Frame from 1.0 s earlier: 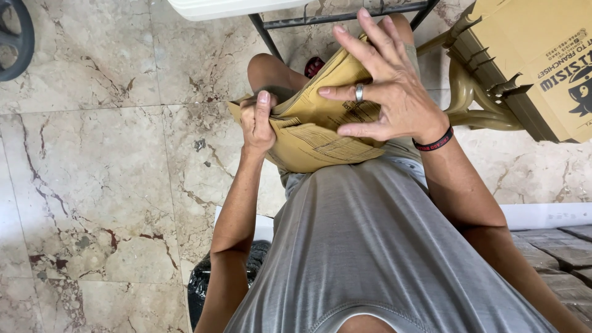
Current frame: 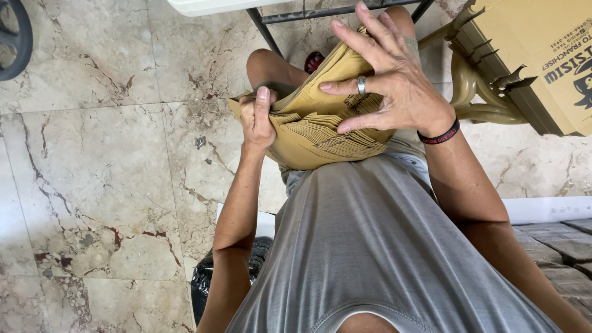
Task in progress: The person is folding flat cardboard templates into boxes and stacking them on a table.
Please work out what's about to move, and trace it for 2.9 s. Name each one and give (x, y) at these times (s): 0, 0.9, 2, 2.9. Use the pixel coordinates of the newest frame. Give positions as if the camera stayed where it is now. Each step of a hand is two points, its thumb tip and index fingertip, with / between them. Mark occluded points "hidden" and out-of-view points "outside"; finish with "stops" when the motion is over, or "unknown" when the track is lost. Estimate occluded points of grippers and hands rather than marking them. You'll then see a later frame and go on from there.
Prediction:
right hand: (335, 132)/(321, 90) (325, 140)/(308, 96) (329, 132)/(303, 96) (319, 111)/(305, 93)

